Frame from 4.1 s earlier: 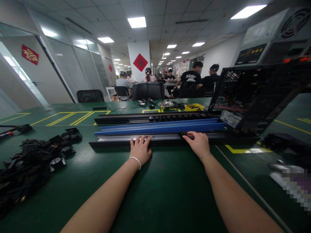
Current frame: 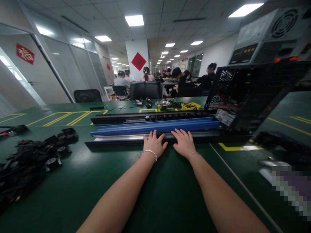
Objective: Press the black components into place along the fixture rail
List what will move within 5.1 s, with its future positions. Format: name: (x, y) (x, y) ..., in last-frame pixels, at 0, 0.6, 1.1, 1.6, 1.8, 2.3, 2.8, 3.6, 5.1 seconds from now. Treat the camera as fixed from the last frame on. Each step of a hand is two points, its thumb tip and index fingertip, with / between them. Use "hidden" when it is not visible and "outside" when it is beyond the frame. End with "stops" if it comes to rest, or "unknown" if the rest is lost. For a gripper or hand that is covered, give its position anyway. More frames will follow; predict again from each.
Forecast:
small black plastic component: (158, 135) (153, 134) (152, 134) (149, 135) (148, 135) (143, 134) (136, 135) (126, 135) (107, 137)
left hand: (167, 143)/(164, 134) (162, 140)/(158, 134) (162, 142)/(158, 134) (158, 141)/(155, 135) (157, 141)/(154, 135) (151, 141)/(149, 135) unknown

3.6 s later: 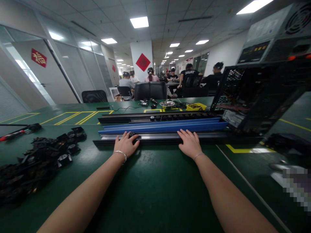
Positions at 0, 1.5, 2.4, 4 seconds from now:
small black plastic component: (131, 135) (113, 136) hidden hidden
left hand: (139, 141)/(138, 135) (121, 139)/(121, 135) (107, 137)/(107, 136) (72, 142)/(60, 140)

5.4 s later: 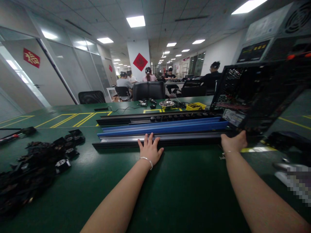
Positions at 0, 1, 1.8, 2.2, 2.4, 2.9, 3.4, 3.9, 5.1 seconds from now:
small black plastic component: hidden (231, 132) (229, 132) (226, 132) (223, 133) (220, 133) (217, 133) (214, 133) (202, 133)
right hand: (222, 135)/(243, 131) (221, 133)/(234, 131) (223, 134)/(230, 130) (221, 134)/(228, 130) (218, 134)/(223, 131) (215, 134)/(220, 131) (213, 134)/(218, 131) (209, 134)/(214, 132) (198, 134)/(201, 132)

